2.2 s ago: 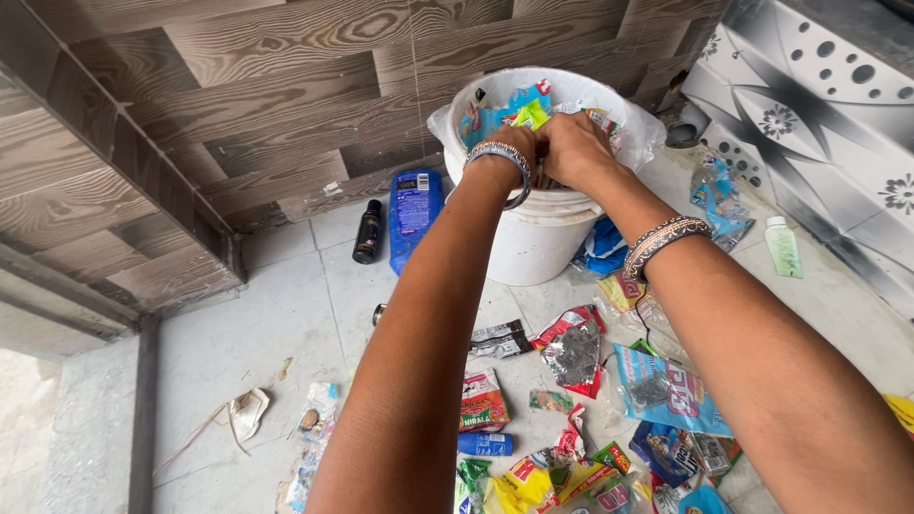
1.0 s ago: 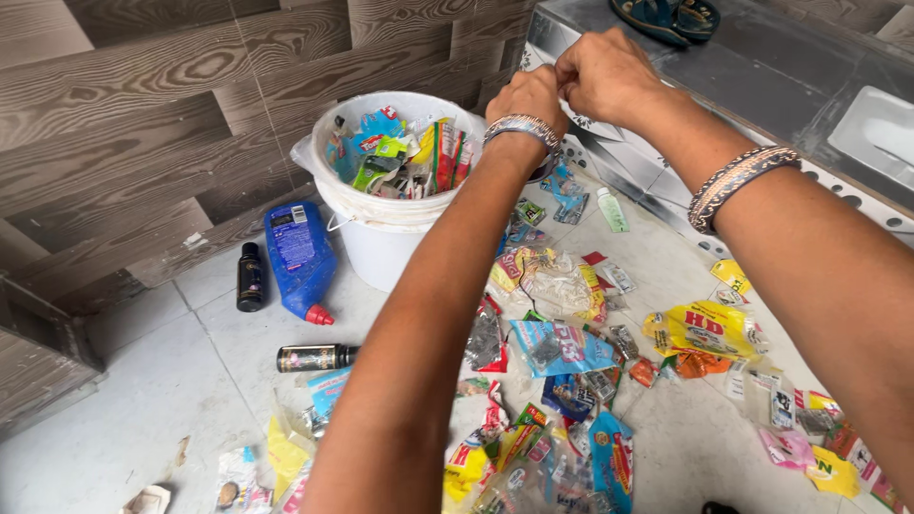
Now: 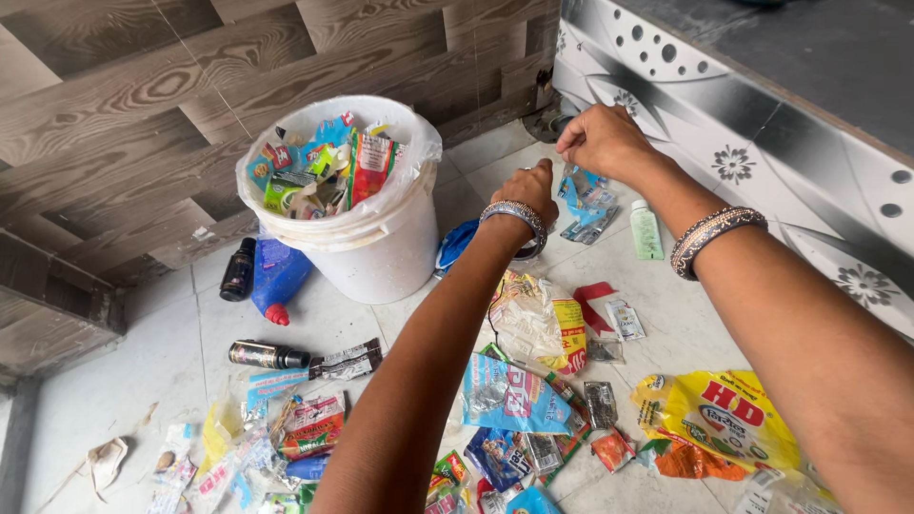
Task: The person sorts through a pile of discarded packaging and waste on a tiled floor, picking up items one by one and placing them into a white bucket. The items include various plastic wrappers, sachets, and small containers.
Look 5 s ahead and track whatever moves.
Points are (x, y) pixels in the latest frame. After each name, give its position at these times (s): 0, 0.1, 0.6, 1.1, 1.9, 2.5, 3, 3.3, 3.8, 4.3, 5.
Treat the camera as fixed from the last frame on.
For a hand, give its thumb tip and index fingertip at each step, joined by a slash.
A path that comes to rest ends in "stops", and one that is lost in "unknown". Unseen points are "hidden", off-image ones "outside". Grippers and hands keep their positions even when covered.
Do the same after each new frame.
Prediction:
small green and white sachet: (528, 221) (528, 221) (528, 221) (528, 221) (531, 219) (549, 187) (539, 110) (475, 51) (321, 47) (296, 84) (309, 132)
left hand: (545, 202)/(546, 173) (547, 211)/(545, 184) (543, 234)/(534, 222) (539, 249)/(532, 236) (537, 249)/(533, 236) (538, 221)/(531, 208) (520, 158)/(514, 136) (460, 100)/(451, 79) (309, 84)/(286, 52) (287, 103)/(272, 82) (305, 163)/(297, 140)
right hand: (569, 156)/(564, 151) (567, 163)/(563, 155) (552, 205)/(550, 198) (548, 228)/(548, 217) (540, 225)/(546, 222) (566, 194)/(572, 190) (561, 117)/(567, 112) (497, 59)/(503, 49) (332, 51)/(335, 35) (306, 88)/(304, 75) (337, 131)/(322, 125)

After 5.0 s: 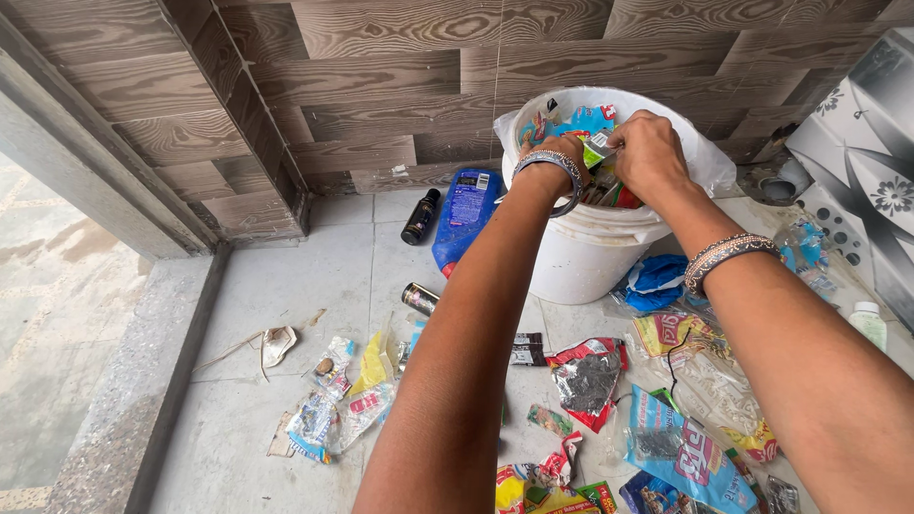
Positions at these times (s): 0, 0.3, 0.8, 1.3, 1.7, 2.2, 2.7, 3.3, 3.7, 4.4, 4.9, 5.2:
small green and white sachet: (593, 146) (590, 142) (573, 144) (556, 147) stops
crumpled white paper scrap: (278, 344) (278, 344) (278, 344) (278, 344) (278, 344) (278, 344) (278, 344) (278, 344) (278, 344) (216, 320) (168, 293) (185, 258)
left hand: (575, 174)/(568, 147) (575, 183)/(570, 158) (573, 149)/(564, 117) (450, 151)/(432, 112) (271, 232)/(255, 203) (168, 301)/(181, 263) (120, 315)/(126, 284) (161, 351)/(153, 332) (195, 330)/(186, 319) (167, 343)/(167, 329) (120, 330)/(131, 312) (135, 300)/(149, 271)
right hand: (622, 154)/(609, 143) (618, 166)/(602, 142) (612, 141)/(591, 122) (447, 140)/(449, 124) (258, 209)/(258, 201) (167, 275)/(176, 277) (105, 298)/(116, 287) (154, 345)/(160, 335) (192, 336)/(202, 311) (177, 340)/(180, 334) (127, 308)/(138, 302) (154, 272)/(166, 267)

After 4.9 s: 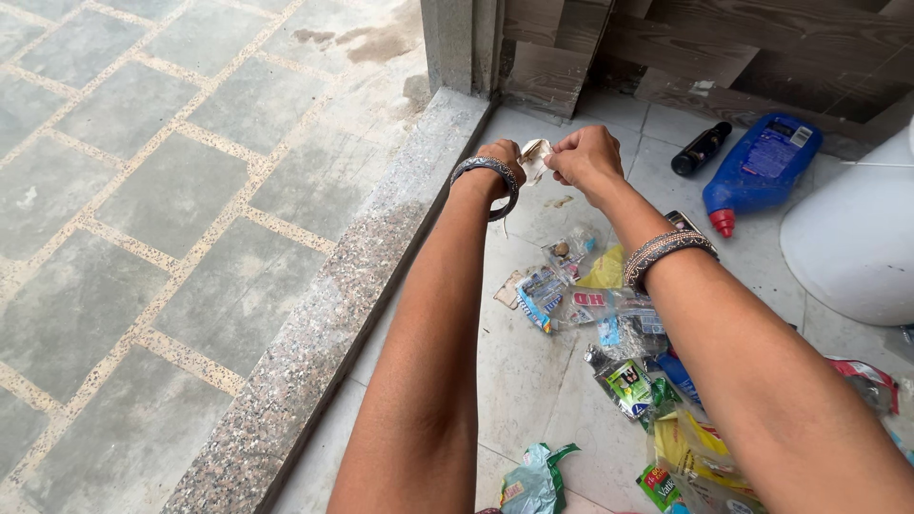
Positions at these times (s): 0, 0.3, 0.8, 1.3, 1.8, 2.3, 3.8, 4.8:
crumpled white paper scrap: (534, 160) (595, 136) (784, 105) outside outside outside outside outside
left hand: (513, 175)/(515, 163) (573, 157)/(581, 137) (787, 123)/(795, 104) outside outside outside outside outside
right hand: (547, 160)/(554, 160) (624, 141)/(633, 141) (871, 116)/(878, 114) outside outside outside outside outside

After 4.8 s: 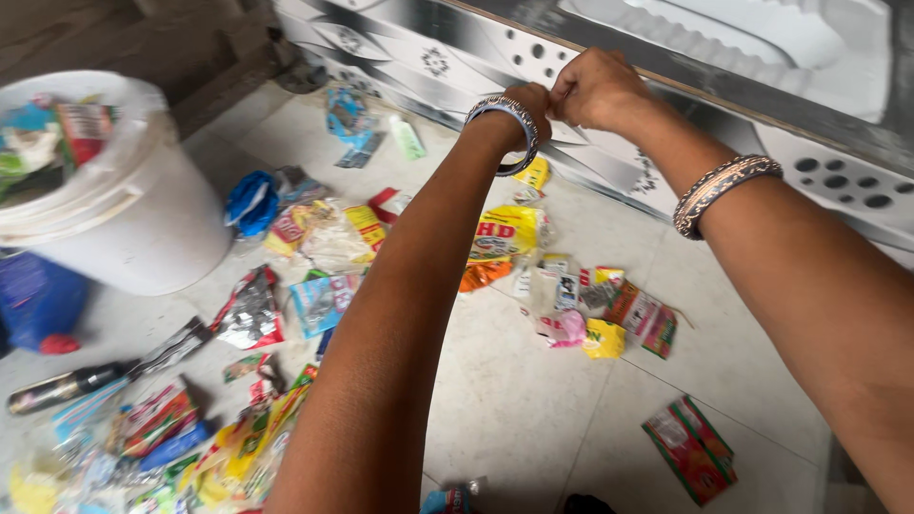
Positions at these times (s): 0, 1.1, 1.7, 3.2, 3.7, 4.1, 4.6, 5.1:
red packet with green edges: (690, 448) (690, 448) (690, 448) (757, 485) (768, 441) (751, 384) (731, 311) (645, 238)
left hand: (540, 129)/(542, 114) (748, 267)/(759, 247) (719, 424)/(715, 406) (716, 439)/(696, 430) (734, 395)/(714, 391) (708, 325)/(700, 328) (672, 279)/(643, 268) (617, 242)/(596, 234)
right hand: (553, 119)/(558, 109) (775, 259)/(789, 252) (760, 431)/(774, 419) (700, 479)/(715, 440) (713, 438)/(735, 405) (726, 360)/(729, 345) (747, 298)/(754, 284) (675, 235)/(685, 218)

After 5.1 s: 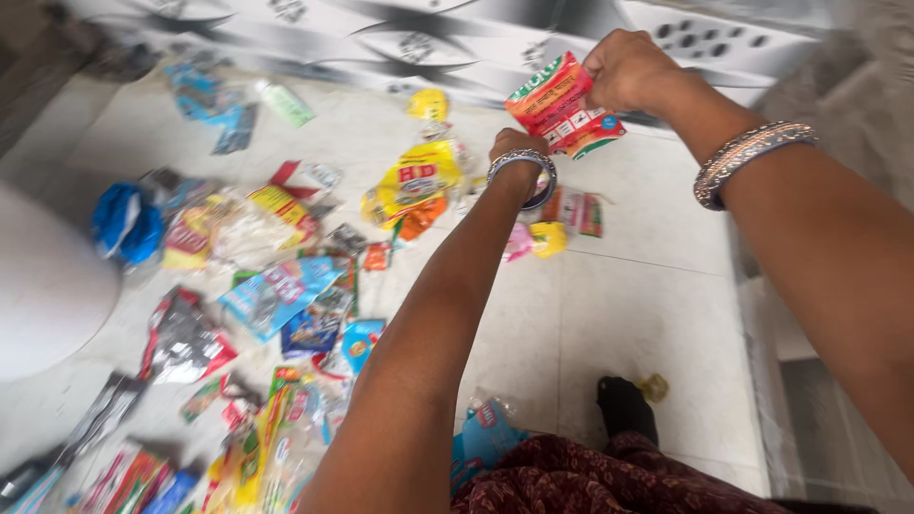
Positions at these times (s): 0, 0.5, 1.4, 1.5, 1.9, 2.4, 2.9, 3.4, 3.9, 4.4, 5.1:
red packet with green edges: (563, 107) (479, 92) (247, 80) (213, 82) (149, 77) (144, 66) outside outside outside outside outside
left hand: (532, 141)/(510, 141) (461, 129)/(455, 131) (232, 113)/(232, 115) (199, 116)/(202, 116) (148, 125)/(137, 125) (139, 112)/(129, 107) outside outside outside outside outside
right hand: (584, 110)/(588, 91) (504, 92)/(509, 76) (319, 91)/(314, 75) (286, 93)/(281, 74) (217, 90)/(213, 67) (212, 70)/(210, 46) outside outside outside outside outside

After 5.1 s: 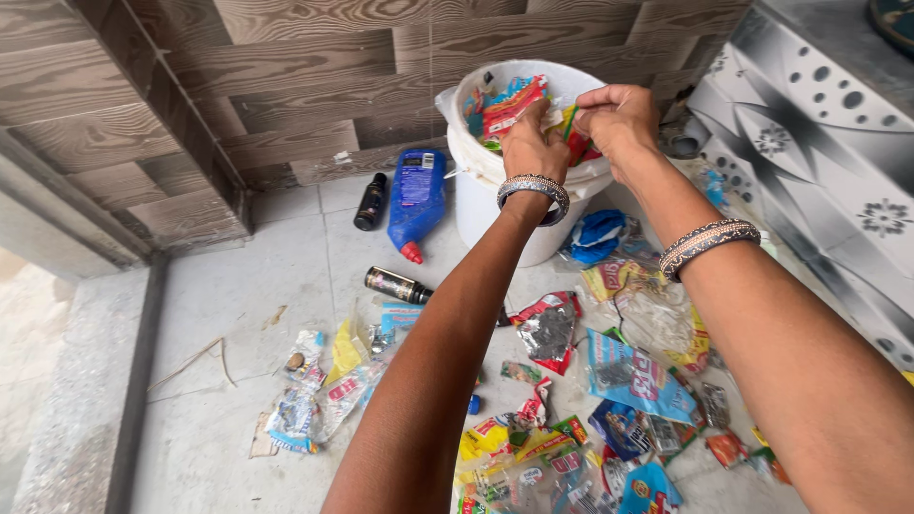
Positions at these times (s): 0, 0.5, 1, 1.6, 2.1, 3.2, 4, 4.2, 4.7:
large yellow HD plastic bag: (824, 436) (824, 436) (824, 436) (824, 436) (824, 436) (846, 430) outside outside (835, 266)
left hand: (552, 133)/(544, 101) (747, 175)/(746, 151) outside outside outside (864, 455)/(850, 420) outside/(904, 364) outside/(906, 330) (830, 268)/(809, 229)
right hand: (579, 120)/(580, 105) (753, 178)/(753, 170) outside outside outside (908, 488)/(906, 473) outside outside outside

